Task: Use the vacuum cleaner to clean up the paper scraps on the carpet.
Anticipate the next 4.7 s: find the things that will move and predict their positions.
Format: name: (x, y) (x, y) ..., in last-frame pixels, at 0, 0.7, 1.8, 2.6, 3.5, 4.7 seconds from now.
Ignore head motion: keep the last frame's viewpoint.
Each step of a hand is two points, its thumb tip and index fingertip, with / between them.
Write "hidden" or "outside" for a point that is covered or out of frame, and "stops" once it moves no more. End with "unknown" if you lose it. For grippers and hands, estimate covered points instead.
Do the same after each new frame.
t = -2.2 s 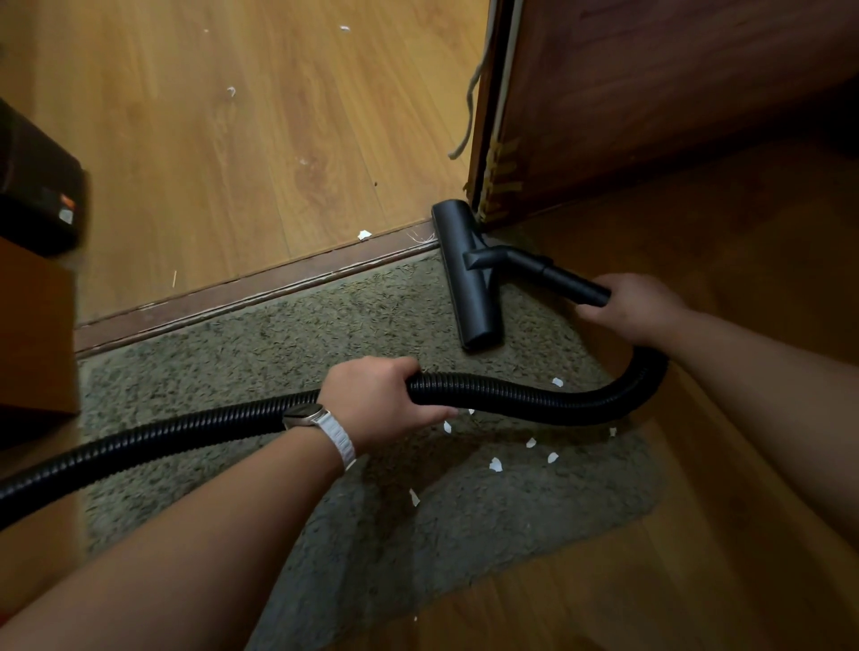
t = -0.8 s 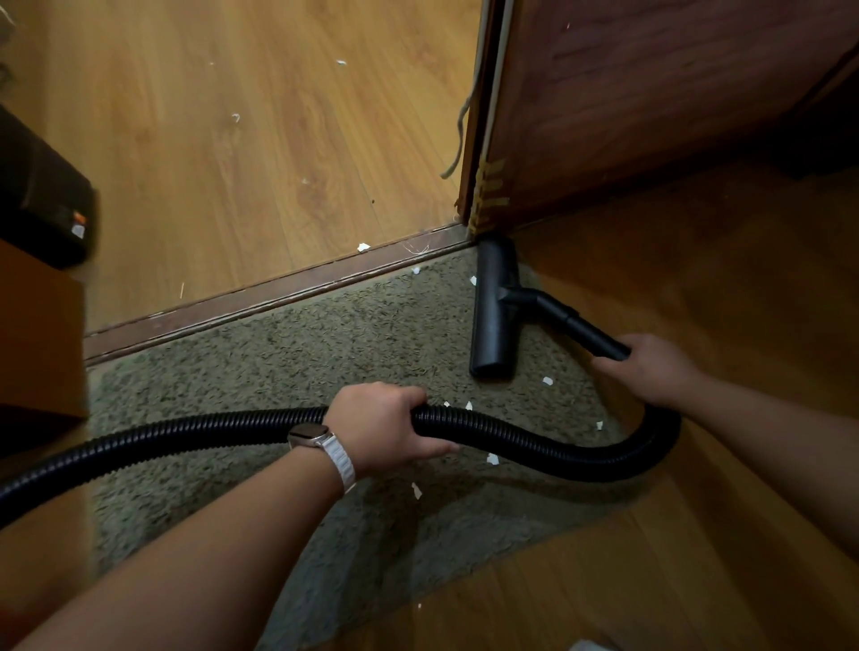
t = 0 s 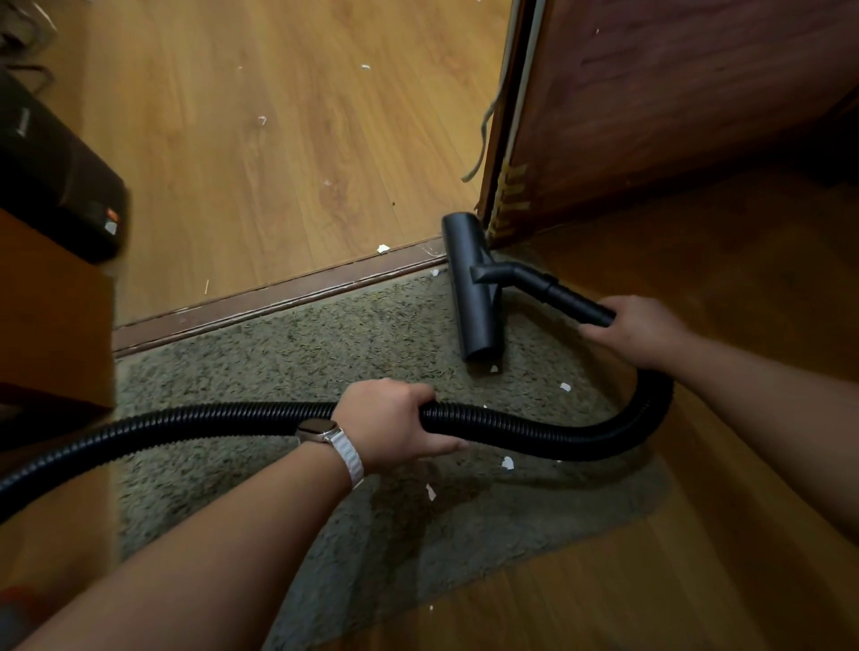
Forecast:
black vacuum hose with floor nozzle: (523, 435) (478, 428) (571, 534) (561, 560) (545, 628) (624, 598)
left hand: (468, 438)/(419, 413) (432, 430)/(384, 411) (504, 521)/(459, 473) (511, 565)/(462, 524) outside/(452, 602) (587, 628)/(518, 583)
right hand: (579, 326)/(588, 318) (509, 327)/(515, 318) (641, 438)/(655, 435) (591, 448)/(589, 432) (557, 470)/(561, 456) (694, 469)/(696, 456)

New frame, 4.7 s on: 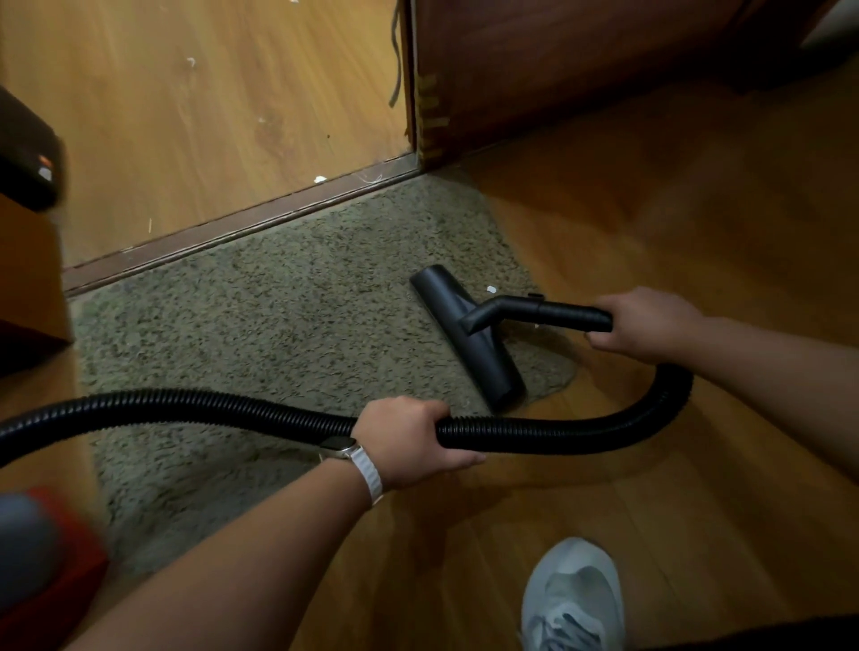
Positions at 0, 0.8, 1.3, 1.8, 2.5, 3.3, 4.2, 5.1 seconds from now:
black vacuum hose with floor nozzle: (523, 435) (550, 413) (550, 417) (546, 427) (576, 417) (550, 403) (532, 405) (539, 409)
left hand: (485, 452)/(434, 431) (506, 421)/(455, 402) (509, 424)/(459, 405) (508, 433)/(462, 409) (538, 425)/(489, 401) (513, 411)/(461, 390) (498, 414)/(449, 392) (501, 414)/(457, 390)
right hand: (586, 332)/(591, 324) (622, 317)/(633, 313) (616, 323)/(625, 315) (598, 333)/(596, 324) (657, 337)/(660, 325) (621, 301)/(632, 299) (585, 299)/(594, 295) (589, 310)/(596, 302)

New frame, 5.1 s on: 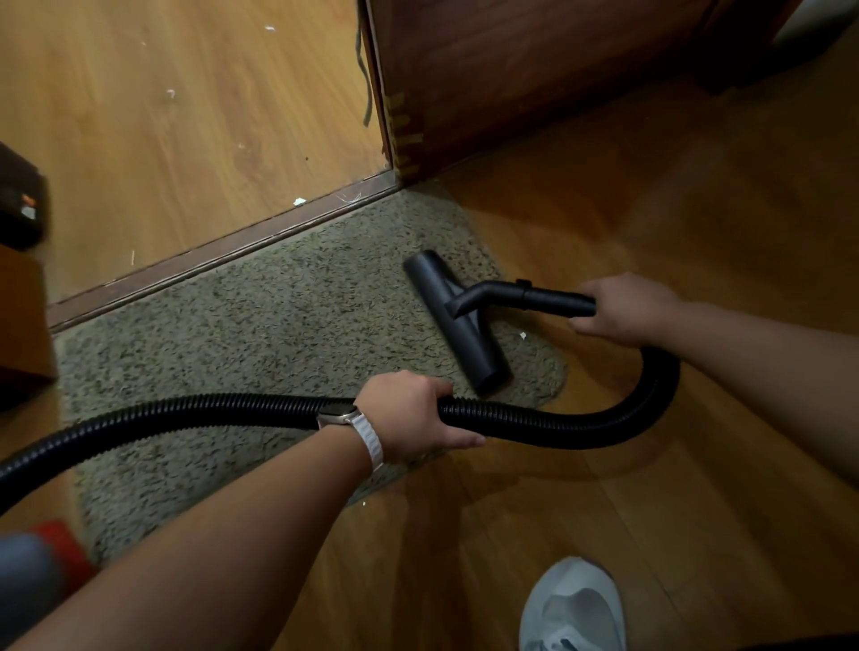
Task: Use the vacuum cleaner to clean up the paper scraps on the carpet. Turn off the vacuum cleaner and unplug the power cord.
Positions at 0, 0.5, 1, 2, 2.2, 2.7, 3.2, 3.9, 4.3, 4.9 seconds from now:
black vacuum hose with floor nozzle: (523, 425) (548, 434) (549, 445) (408, 465) (368, 461) (355, 431) (325, 469) (304, 475) (231, 458) (231, 458)
left hand: (482, 434)/(437, 411) (493, 441)/(444, 418) (501, 449)/(453, 422) (345, 477)/(309, 446) (293, 478)/(260, 445) (267, 449)/(242, 418) (259, 480)/(239, 450) (222, 474)/(214, 433) outside outside
right hand: (570, 320)/(577, 312) (630, 343)/(634, 332) (628, 356)/(632, 345) (427, 366)/(430, 359) (375, 364)/(380, 356) (399, 319)/(409, 314) (346, 364)/(357, 350) (328, 361)/(315, 325) (92, 431)/(77, 382) outside

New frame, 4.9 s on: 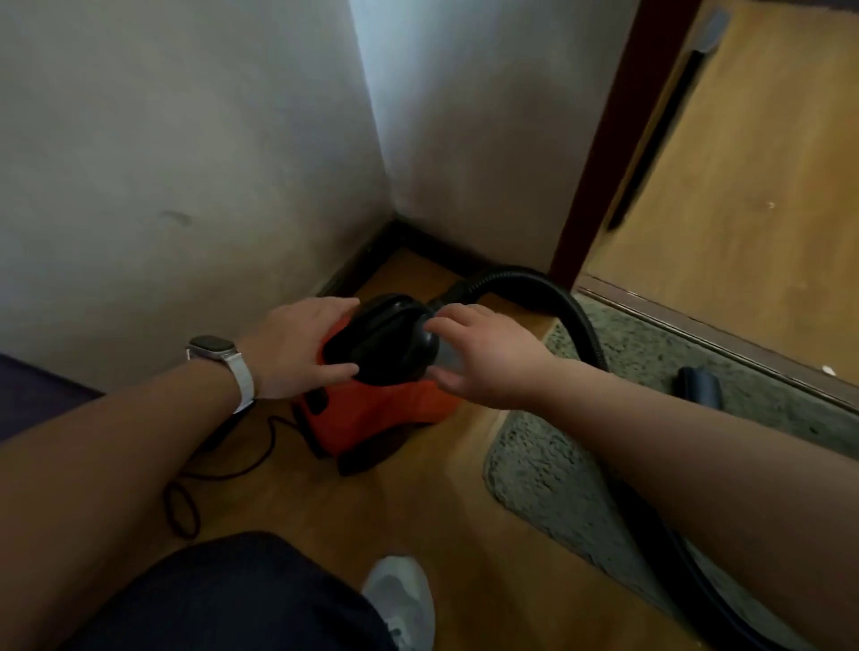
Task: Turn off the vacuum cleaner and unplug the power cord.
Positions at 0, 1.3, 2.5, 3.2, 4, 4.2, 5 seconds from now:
black power cord with plug: (221, 477) (221, 477) (221, 477) (221, 477) (5, 325) outside (359, 246)
left hand: (361, 368)/(358, 295) (321, 393)/(332, 330) (145, 395)/(124, 352) unknown
right hand: (423, 368)/(419, 316) (319, 367)/(323, 339) (231, 335)/(236, 288) unknown

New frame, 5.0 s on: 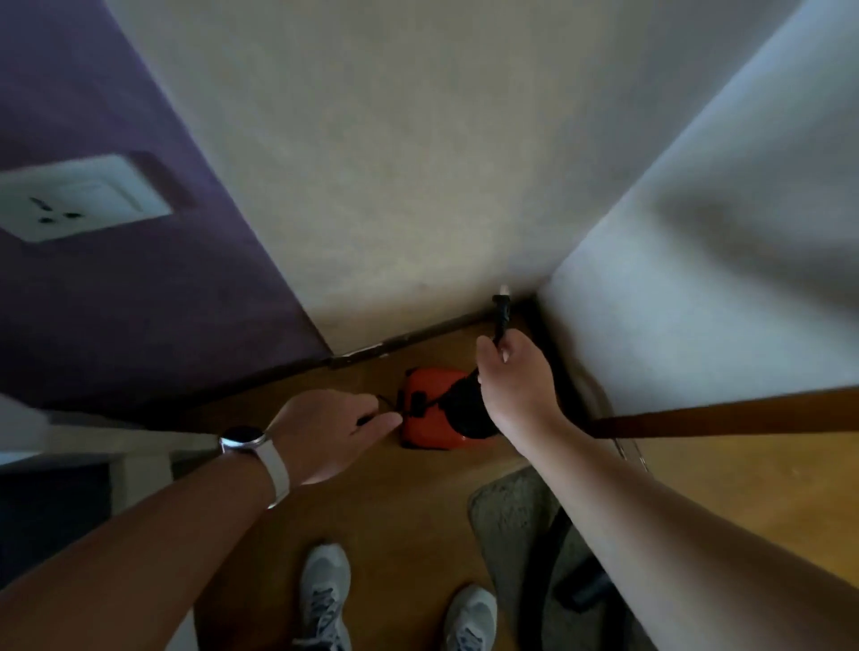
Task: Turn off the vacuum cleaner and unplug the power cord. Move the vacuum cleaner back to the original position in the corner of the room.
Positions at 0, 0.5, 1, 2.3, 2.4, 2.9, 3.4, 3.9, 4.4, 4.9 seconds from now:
red and black vacuum cleaner body: (456, 407) (456, 407) (455, 412) (459, 419) (459, 419) (466, 420) (500, 459) (554, 554) outside hidden
black vacuum hose with floor nozzle: (540, 570) (540, 570) (540, 570) (546, 569) (549, 567) (580, 559) (705, 621) outside hidden hidden
black power cord with plug: (501, 322) (537, 377) (517, 366) (488, 369) (487, 368) (491, 360) (520, 373) (596, 410) (716, 578) outside
left hand: (393, 413)/(357, 435) (488, 415)/(463, 413) (504, 420)/(485, 400) (525, 431)/(498, 427) (524, 429)/(496, 425) (527, 424)/(501, 424) (599, 461)/(559, 473) outside unknown
right hand: (483, 335)/(493, 364) (530, 402)/(530, 410) (518, 394)/(519, 405) (540, 558)/(558, 555) (543, 554)/(561, 550) (575, 523)/(590, 521) (688, 594)/(704, 581) outside unknown

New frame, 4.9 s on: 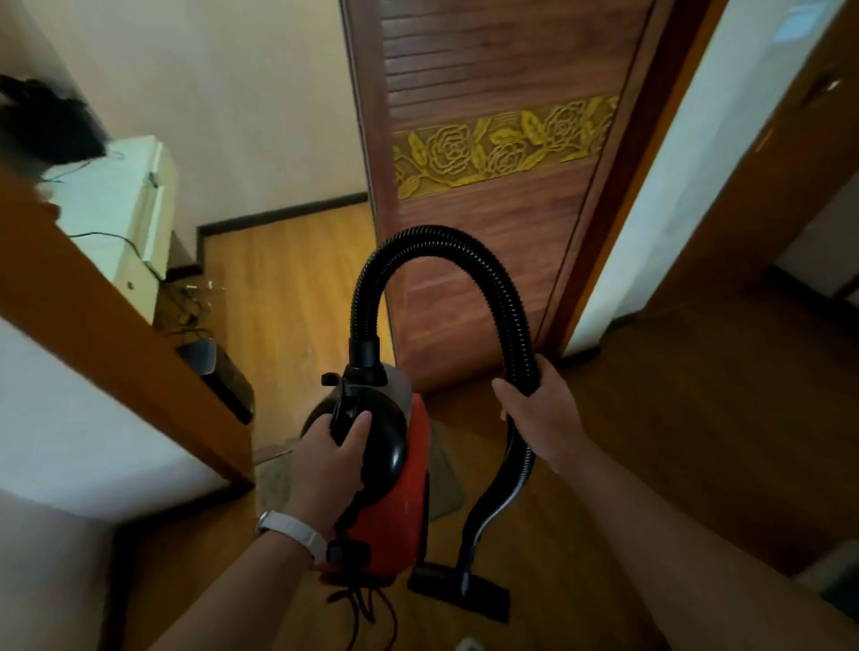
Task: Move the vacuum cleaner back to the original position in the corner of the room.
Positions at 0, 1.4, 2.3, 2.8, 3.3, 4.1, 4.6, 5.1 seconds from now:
red and black vacuum cleaner body: (369, 470) (719, 235) outside outside outside outside outside hidden
black vacuum hose with floor nozzle: (522, 369) outside outside outside outside outside hidden hidden
black power cord with plug: (338, 389) (749, 188) outside outside outside outside hidden hidden
left hand: (364, 413)/(354, 447) (752, 214)/(741, 221) outside outside outside outside unknown
right hand: (494, 380)/(505, 371) (852, 231)/outside outside outside outside outside unknown

